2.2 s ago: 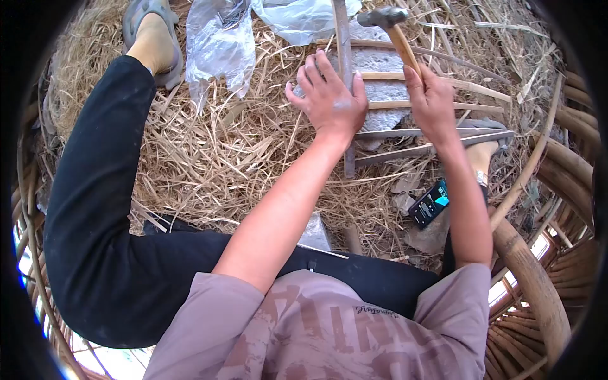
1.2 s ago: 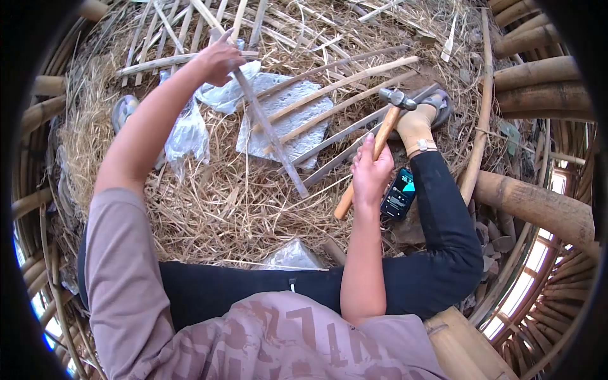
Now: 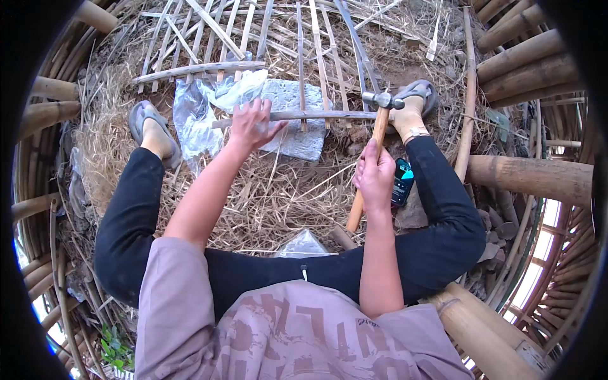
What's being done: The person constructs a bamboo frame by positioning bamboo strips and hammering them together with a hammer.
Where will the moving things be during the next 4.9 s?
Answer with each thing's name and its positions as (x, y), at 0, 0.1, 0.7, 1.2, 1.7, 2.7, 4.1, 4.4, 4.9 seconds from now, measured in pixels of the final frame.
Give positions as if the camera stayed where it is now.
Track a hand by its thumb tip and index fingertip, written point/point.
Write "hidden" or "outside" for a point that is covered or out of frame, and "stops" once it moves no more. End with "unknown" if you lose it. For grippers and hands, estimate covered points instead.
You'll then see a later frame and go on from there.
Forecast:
wooden-handled hammer: (371, 160) (367, 159) (329, 151) (337, 147) (334, 141) (328, 151) (311, 148) (321, 150) (446, 157)
left hand: (283, 122)/(265, 101) (285, 106)/(268, 85) (283, 96)/(266, 78) stops
right hand: (373, 139)/(365, 157) (368, 142)/(358, 158) (327, 137)/(323, 142) (333, 129)/(329, 137) (326, 125)/(330, 133) (320, 145)/(320, 151) (307, 150)/(315, 151) (312, 149)/(318, 152) (440, 154)/(432, 160)

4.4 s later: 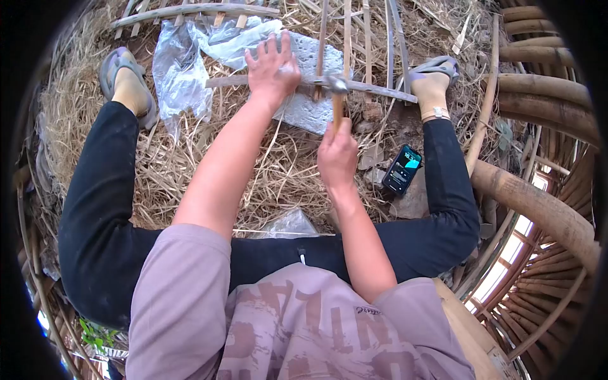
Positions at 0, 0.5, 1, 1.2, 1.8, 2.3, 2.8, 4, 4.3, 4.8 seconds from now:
wooden-handled hammer: (338, 128) (488, 186) (493, 231) (490, 233) (482, 230) (474, 221) stops
right hand: (329, 126)/(333, 130) (486, 182)/(473, 183) (512, 224)/(501, 219) (511, 222)/(501, 219) (505, 215)/(495, 213) (499, 202)/(489, 202) stops

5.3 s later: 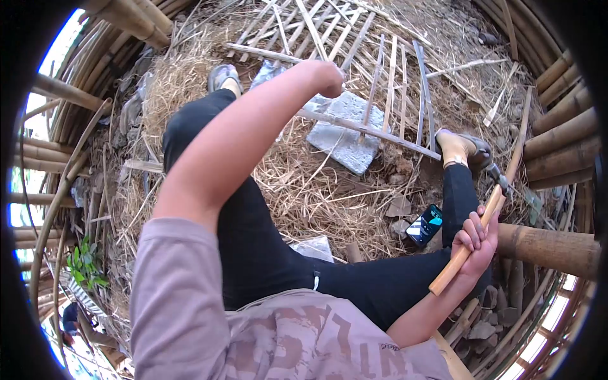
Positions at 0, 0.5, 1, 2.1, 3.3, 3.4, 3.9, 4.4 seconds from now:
wooden-handled hammer: (472, 236) (471, 234) (467, 235) (466, 233) (421, 209) (402, 204) (343, 205) (342, 215)
left hand: (341, 90)/(338, 78) (354, 158)/(354, 153) (317, 124)/(324, 111) (323, 104)/(325, 101) (211, 121)/(205, 116) (232, 141)/(218, 125) (312, 259)/(309, 245) (342, 127)/(341, 116)
right hand: (497, 211)/(485, 210) (493, 211)/(480, 211) (490, 210)/(477, 210) (487, 208)/(475, 207) (410, 184)/(412, 192) (385, 185)/(389, 190) (336, 209)/(344, 203) (410, 127)/(415, 121)

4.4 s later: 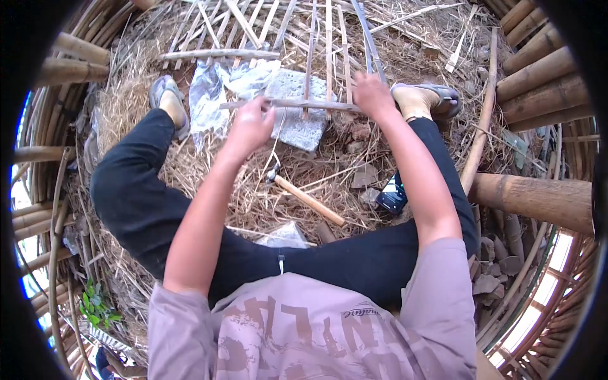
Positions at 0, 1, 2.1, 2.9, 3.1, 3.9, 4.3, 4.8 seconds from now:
bamboo frame with five slats: (329, 78) (326, 72) (318, 91) (316, 84) stops
left hand: (273, 112)/(271, 99) (246, 93)/(251, 90) (246, 108)/(253, 104) (283, 94)/(281, 77) (274, 120)/(277, 98) (278, 137)/(287, 109) stops
right hand: (354, 90)/(360, 82) (390, 72)/(397, 62) (411, 70)/(413, 59) (427, 120)/(431, 118) stops

